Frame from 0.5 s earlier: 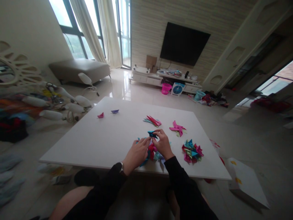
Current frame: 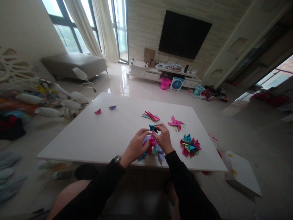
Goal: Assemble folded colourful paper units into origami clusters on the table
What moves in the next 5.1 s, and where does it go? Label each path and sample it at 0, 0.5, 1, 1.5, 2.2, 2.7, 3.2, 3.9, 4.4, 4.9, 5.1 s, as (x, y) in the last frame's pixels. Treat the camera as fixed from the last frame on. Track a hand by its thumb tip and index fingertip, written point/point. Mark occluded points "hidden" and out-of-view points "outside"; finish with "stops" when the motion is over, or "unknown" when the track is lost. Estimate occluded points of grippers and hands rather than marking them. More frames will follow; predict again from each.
teal origami boat: (153, 128) (149, 129) (147, 131) (147, 130) (147, 130) (147, 130) (148, 130) (187, 133) (187, 139) stops
left hand: (147, 140)/(151, 134) (146, 133)/(147, 131) (147, 132)/(145, 131) (148, 133)/(146, 132) (147, 133)/(143, 134) (148, 133)/(144, 133) (147, 132)/(144, 133) (144, 130)/(144, 130) (145, 130)/(145, 131) (144, 130)/(141, 139) (142, 134)/(143, 136)
right hand: (154, 131)/(152, 129) (151, 131)/(150, 131) (150, 132)/(149, 132) (149, 132)/(150, 134) (148, 132)/(149, 133) (149, 132)/(150, 133) (150, 131)/(150, 133) (188, 134)/(188, 135) (197, 138)/(197, 139) (168, 133)/(167, 141) (157, 137)/(153, 141)

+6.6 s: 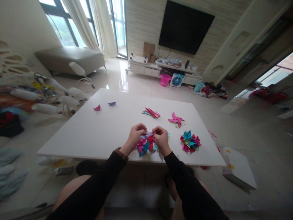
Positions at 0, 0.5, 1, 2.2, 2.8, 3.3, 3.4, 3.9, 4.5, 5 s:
purple origami boat: (112, 104) (112, 104) (112, 104) hidden (149, 130) stops
left hand: (145, 133)/(145, 131) (146, 134)/(148, 133) (131, 127)/(132, 125) (105, 114)/(107, 112) (145, 130)/(144, 129) (148, 129)/(146, 127) (147, 129)/(146, 126) (146, 129)/(147, 126) (148, 133)/(147, 128) (148, 133)/(147, 130)
right hand: (155, 136)/(152, 134) (152, 134)/(152, 130) (132, 120)/(128, 116) (117, 116)/(120, 116) (147, 132)/(151, 131) (148, 130)/(150, 130) (148, 130)/(150, 130) (149, 131)/(150, 132) (150, 131)/(151, 131) (148, 133)/(149, 131)

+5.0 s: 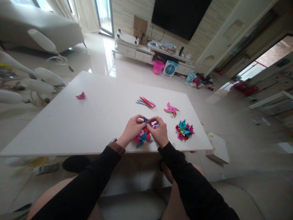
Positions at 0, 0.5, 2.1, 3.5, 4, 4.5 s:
purple origami boat: (146, 120) (162, 119) hidden hidden hidden hidden
dark pink origami boat: (81, 96) (81, 96) (81, 96) (81, 96) (84, 95) (107, 95)
left hand: (147, 124)/(147, 121) (149, 123)/(147, 120) (143, 125)/(142, 121) (93, 110)/(88, 106) (91, 98)/(87, 98) (116, 99)/(116, 100)
right hand: (148, 124)/(149, 123) (165, 120)/(165, 120) (126, 142)/(123, 128) (141, 140)/(132, 129) (137, 136)/(128, 128) (141, 127)/(137, 121)

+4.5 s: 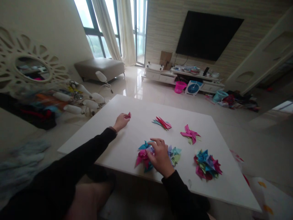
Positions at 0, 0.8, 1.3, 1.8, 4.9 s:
dark pink origami boat: (128, 116) (165, 147) (160, 150) (163, 151) hidden
left hand: (133, 120)/(133, 120) (164, 148)/(164, 147) (159, 152)/(159, 146) (160, 154)/(161, 144) (143, 142)/(146, 139)
right hand: (150, 151)/(146, 145) (171, 147)/(170, 145) (161, 151)/(159, 150) (164, 149)/(162, 150) unknown

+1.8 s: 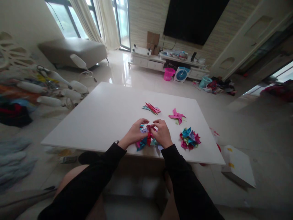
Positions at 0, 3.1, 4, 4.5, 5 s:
left hand: (148, 132)/(149, 124) (132, 123)/(134, 120) (130, 123)/(132, 120) (131, 123)/(134, 120) (132, 124)/(135, 122)

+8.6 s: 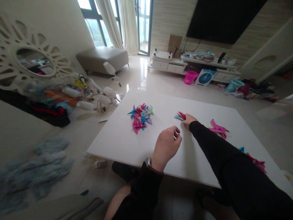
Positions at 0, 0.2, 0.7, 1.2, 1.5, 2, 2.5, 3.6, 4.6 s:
bundle of narrow folded paper planes: (181, 117) (181, 118) (163, 113) (135, 117) (134, 121) (141, 120) stops
stack of pink and green paper pinwheels: (219, 129) (219, 129) (219, 129) (219, 129) (219, 129) (219, 129) (215, 126) (156, 107) (142, 118)
pile of multicoloured origami boats: (253, 159) (253, 159) (253, 159) (253, 159) (253, 159) (253, 159) (253, 159) (253, 159) (233, 157)
left hand: (178, 136)/(181, 136) (178, 137)/(181, 136) (177, 137)/(180, 137) (173, 135)/(176, 135) (173, 135)/(176, 135) (177, 137)/(180, 137) (184, 142)/(186, 141) (169, 132)/(170, 132) (187, 147)/(188, 147)
right hand: (182, 123)/(184, 118) (182, 123)/(183, 119) (159, 113)/(162, 111) (136, 122)/(135, 115) (139, 128)/(138, 122) (195, 127)/(194, 122) (216, 135)/(219, 127) (161, 111)/(156, 108) (243, 152)/(235, 149)

